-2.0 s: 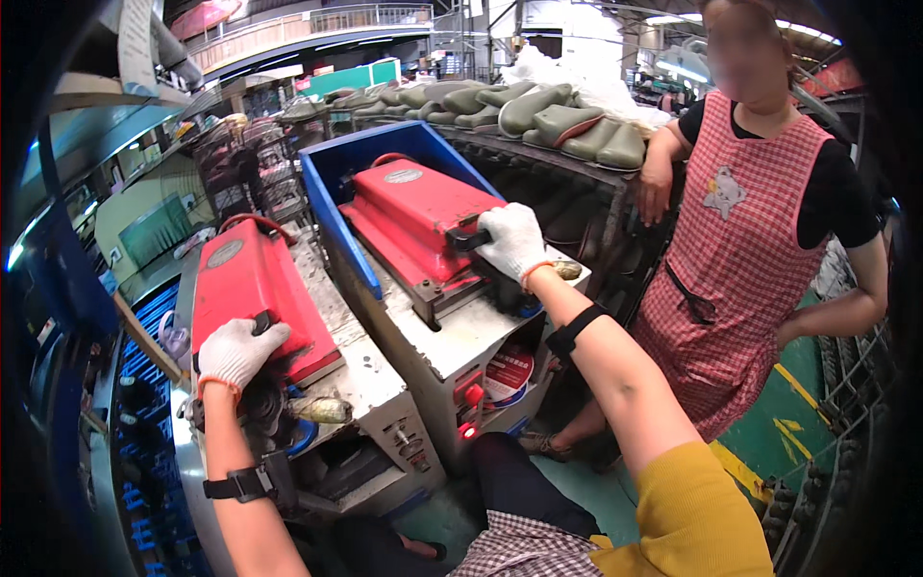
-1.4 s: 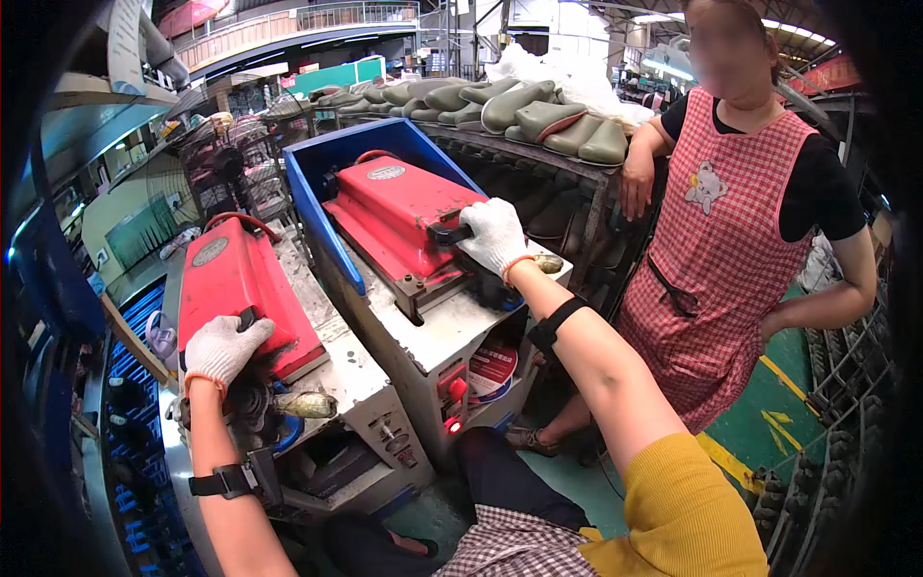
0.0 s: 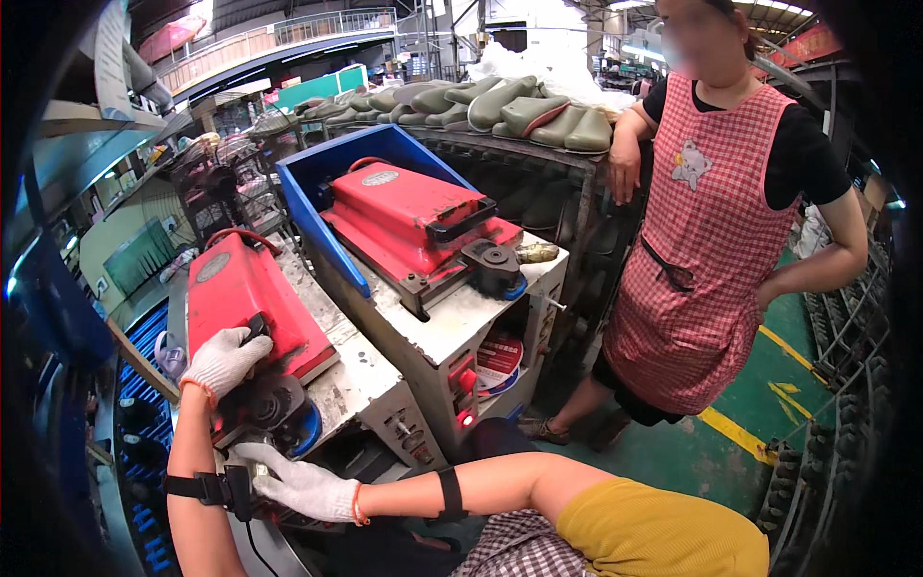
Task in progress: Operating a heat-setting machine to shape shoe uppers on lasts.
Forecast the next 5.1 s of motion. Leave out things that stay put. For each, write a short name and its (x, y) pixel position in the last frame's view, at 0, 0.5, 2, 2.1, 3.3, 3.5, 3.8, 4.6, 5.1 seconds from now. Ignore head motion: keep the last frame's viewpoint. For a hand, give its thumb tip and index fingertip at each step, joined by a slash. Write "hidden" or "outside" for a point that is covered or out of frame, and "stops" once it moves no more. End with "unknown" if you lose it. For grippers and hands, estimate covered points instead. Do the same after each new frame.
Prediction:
red machine lid with black handle: (248, 310) (242, 290) (188, 208) (188, 197) (167, 225) stops
black shoe on a last: hidden hidden (238, 308) (243, 317) (154, 475) (174, 533) (192, 571) hidden hidden
left hand: (266, 341)/(257, 362) (234, 297)/(211, 294) (157, 240)/(143, 191) (159, 249)/(143, 204) (142, 516)/(137, 474) (155, 550)/(161, 528) (172, 564)/(179, 559) (195, 541)/(188, 540) unknown
right hand: (256, 480)/(241, 444) (262, 478)/(244, 445) (239, 352)/(232, 340) (234, 346)/(240, 307) (194, 490)/(172, 445) (277, 395)/(258, 366) (319, 384)/(312, 351) (312, 402)/(296, 368) (317, 405)/(303, 370)

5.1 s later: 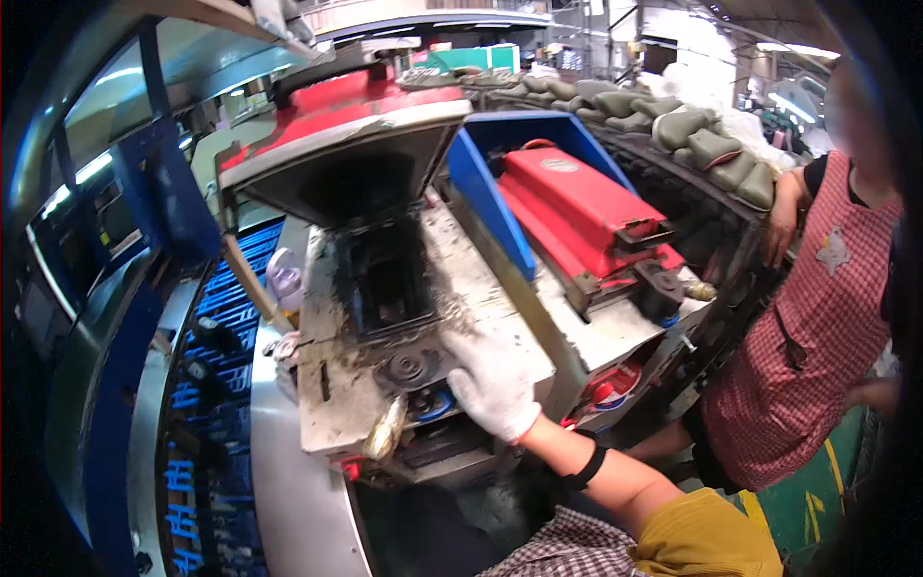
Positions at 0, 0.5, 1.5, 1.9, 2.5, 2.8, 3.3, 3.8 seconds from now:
red machine lid with black handle: (343, 133) (343, 133) (366, 132) (379, 244) (383, 259) (390, 260) (380, 255) (380, 255)
locking latch with tape-wrapped handle: (387, 427) (387, 427) (387, 427) (387, 427) (404, 435) (474, 382) stops
locking latch with tape-wrapped handle: (697, 290) (697, 290) (697, 290) (697, 290) (697, 290) (697, 290) (685, 296) (674, 319)
black shoe on a last: hidden (228, 496) (379, 275) (393, 320) hidden hidden hidden hidden
left hand: (187, 569)/(187, 550) (204, 526)/(215, 486) (356, 74)/(338, 82) (408, 203)/(373, 218) (432, 309)/(401, 325) (423, 283)/(406, 301) (595, 295)/(581, 264) (608, 265)/(622, 227)
right hand: (453, 375)/(450, 336) (352, 434)/(322, 386) (356, 294)/(379, 264) (436, 435)/(421, 431) (406, 416)/(373, 424) (556, 360)/(531, 349) (678, 284)/(678, 287) (664, 320)/(660, 312)

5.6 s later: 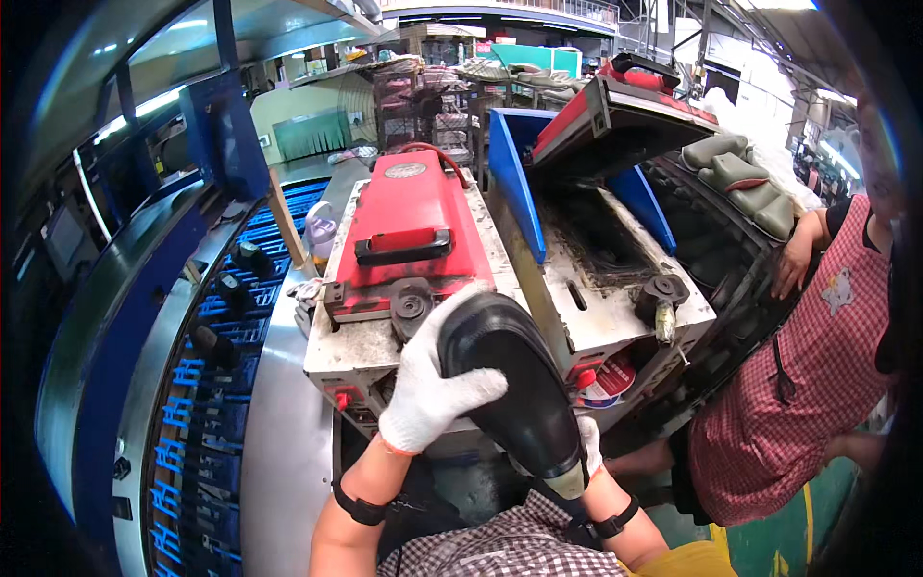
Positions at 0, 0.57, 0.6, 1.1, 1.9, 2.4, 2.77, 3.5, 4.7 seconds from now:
black shoe on a last: (516, 389) (496, 431) (493, 427) (328, 388) (188, 371) hidden hidden hidden hidden
left hand: (508, 379)/(475, 284) (459, 405)/(426, 351) (454, 409)/(409, 342) (335, 470)/(337, 422) (205, 385)/(182, 387) (290, 424)/(269, 398) (277, 417)/(264, 404) (271, 413)/(260, 406) (267, 411)/(248, 404)
right hand: (569, 419)/(524, 412) (573, 445)/(522, 440) (575, 446)/(522, 438) (413, 458)/(403, 383) (517, 335)/(522, 313) (436, 335)/(431, 294) (429, 333)/(423, 295) stops

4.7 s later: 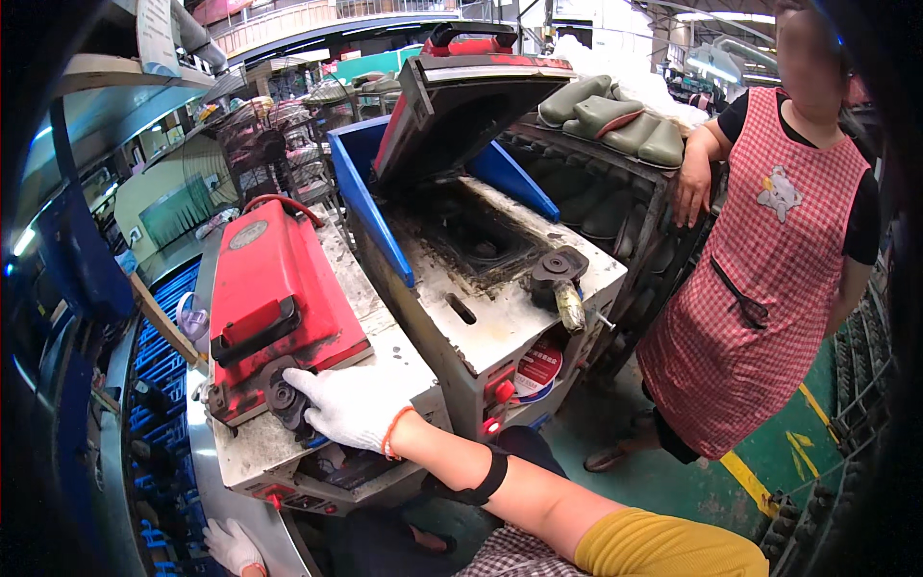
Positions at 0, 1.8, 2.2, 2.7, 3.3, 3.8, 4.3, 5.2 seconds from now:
red machine lid with black handle: (476, 98) (476, 98) (476, 98) (476, 98) (476, 98) (453, 96) (483, 179) (452, 202)
black shoe on a last: hidden hidden outside (201, 513) (479, 207) (472, 241) (502, 244) hidden
left hand: (227, 523)/(209, 523) outside unknown
right hand: (313, 409)/(296, 371) (325, 402)/(307, 363) (320, 410)/(304, 371) (316, 504)/(277, 420) (484, 180)/(480, 164) (447, 240)/(448, 211) (538, 311)/(528, 291) (520, 237)/(515, 216)

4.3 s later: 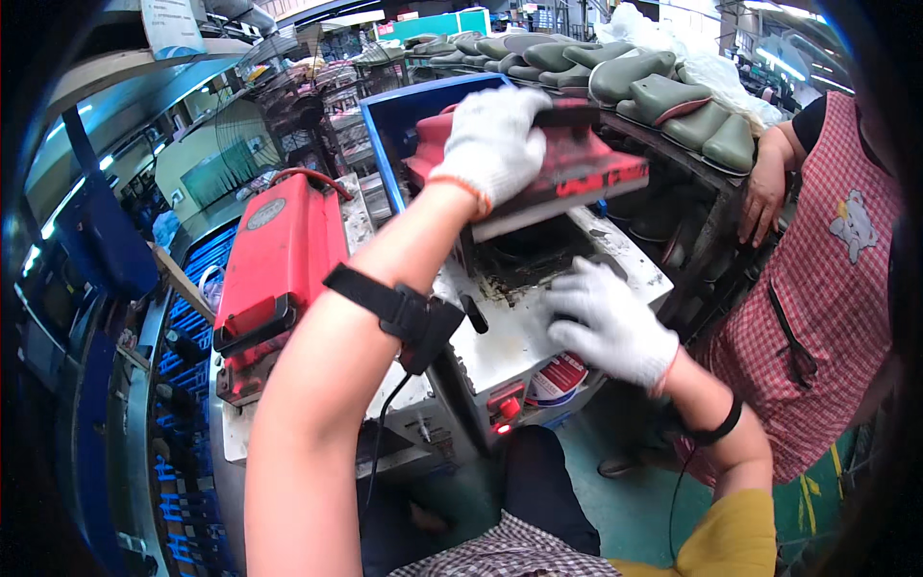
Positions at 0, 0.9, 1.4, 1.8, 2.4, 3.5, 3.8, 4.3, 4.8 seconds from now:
red machine lid with black handle: (526, 159) (485, 185) stops
left hand: (537, 132)/(540, 109) (544, 253)/(545, 223) (279, 332)/(263, 329) (309, 310)/(284, 324) (309, 304)/(286, 315) (308, 305)/(284, 316) (307, 304)/(284, 316) (309, 302)/(286, 312) (306, 306)/(283, 321)
right hand: (556, 334)/(550, 307) (552, 238)/(548, 212) (531, 227)/(547, 227) (527, 224)/(544, 223) stops

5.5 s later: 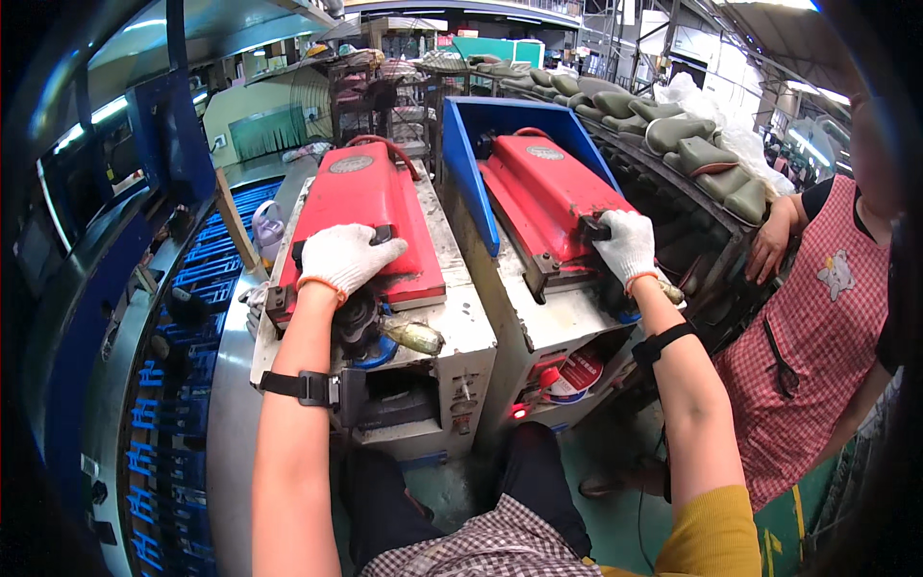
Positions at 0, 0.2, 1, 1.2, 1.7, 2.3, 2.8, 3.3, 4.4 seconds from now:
red machine lid with black handle: (361, 209) (361, 209) (361, 209) (361, 209) (361, 209) (361, 209) (361, 209) (381, 209) (361, 140)
locking latch with tape-wrapped handle: (412, 336) (412, 336) (412, 336) (412, 336) (412, 336) (415, 336) (414, 337) (382, 355) (320, 367)
left hand: (403, 248)/(365, 256) (406, 247)/(371, 251) (402, 250)/(368, 261) (385, 248)/(358, 260) (384, 245)/(356, 259) (383, 251)/(362, 265) (389, 259)/(365, 273) (392, 257)/(370, 267) (319, 156)/(317, 107)
right hand: (596, 231)/(603, 229) (597, 230)/(605, 228) (595, 232)/(606, 235) (588, 239)/(588, 222) (754, 307)/(746, 305) (377, 332)/(366, 287) (388, 332)/(365, 315) (369, 336)/(353, 326) (352, 255)/(361, 228)

